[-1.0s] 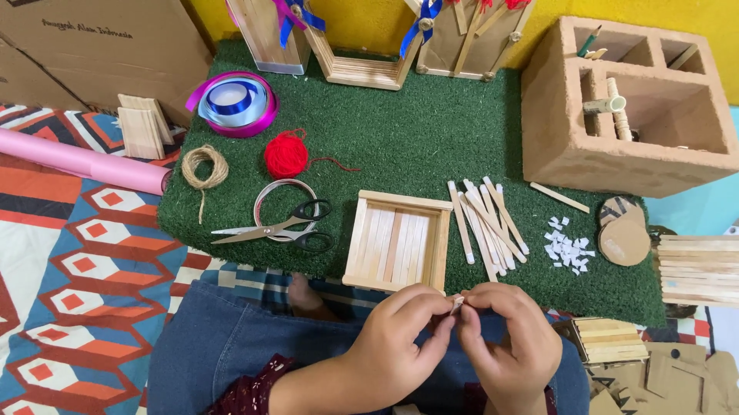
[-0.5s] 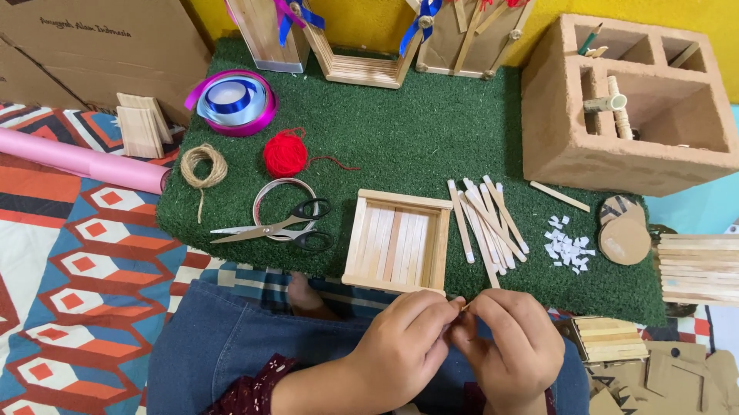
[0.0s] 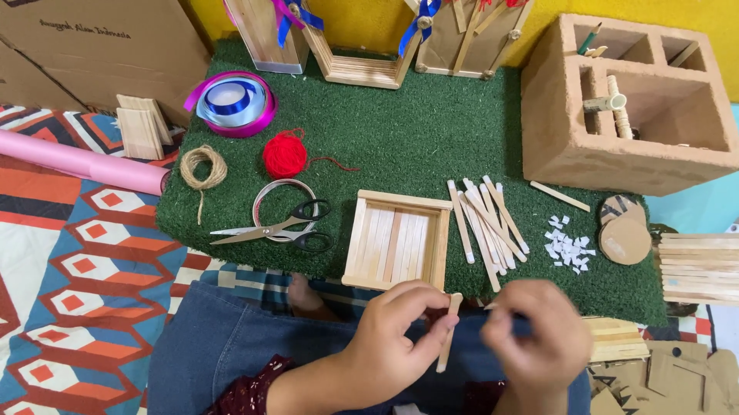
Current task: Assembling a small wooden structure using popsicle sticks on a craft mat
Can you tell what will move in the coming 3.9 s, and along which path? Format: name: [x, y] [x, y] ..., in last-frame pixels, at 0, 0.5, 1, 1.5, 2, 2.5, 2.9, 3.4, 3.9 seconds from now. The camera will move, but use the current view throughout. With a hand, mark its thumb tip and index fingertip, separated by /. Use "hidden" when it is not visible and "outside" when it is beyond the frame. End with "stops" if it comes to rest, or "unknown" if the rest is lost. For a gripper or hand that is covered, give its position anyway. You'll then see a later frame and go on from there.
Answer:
wooden popsicle stick: [449, 332] [399, 287] [381, 261] [402, 268] [409, 278] [410, 278] [410, 289] [417, 294] [428, 296]
left hand: [449, 324]/[448, 312] [380, 272]/[370, 253] [354, 248]/[349, 239] [388, 267]/[384, 252] [430, 301]/[432, 294] [431, 302]/[425, 298] [432, 303]/[429, 297] [433, 306]/[437, 297] [442, 314]/[442, 309]
right hand: [492, 315]/[498, 303] [573, 254]/[584, 259] [585, 255]/[592, 252] [445, 302]/[448, 291] [446, 307]/[452, 297] [440, 312]/[449, 301] [443, 306]/[452, 299] [445, 305]/[448, 294] [456, 317]/[456, 304]

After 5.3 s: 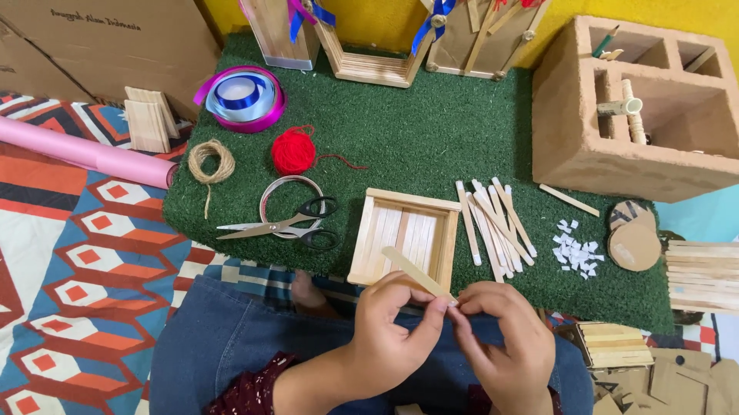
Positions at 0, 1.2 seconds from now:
wooden popsicle stick: [418, 276] [398, 297]

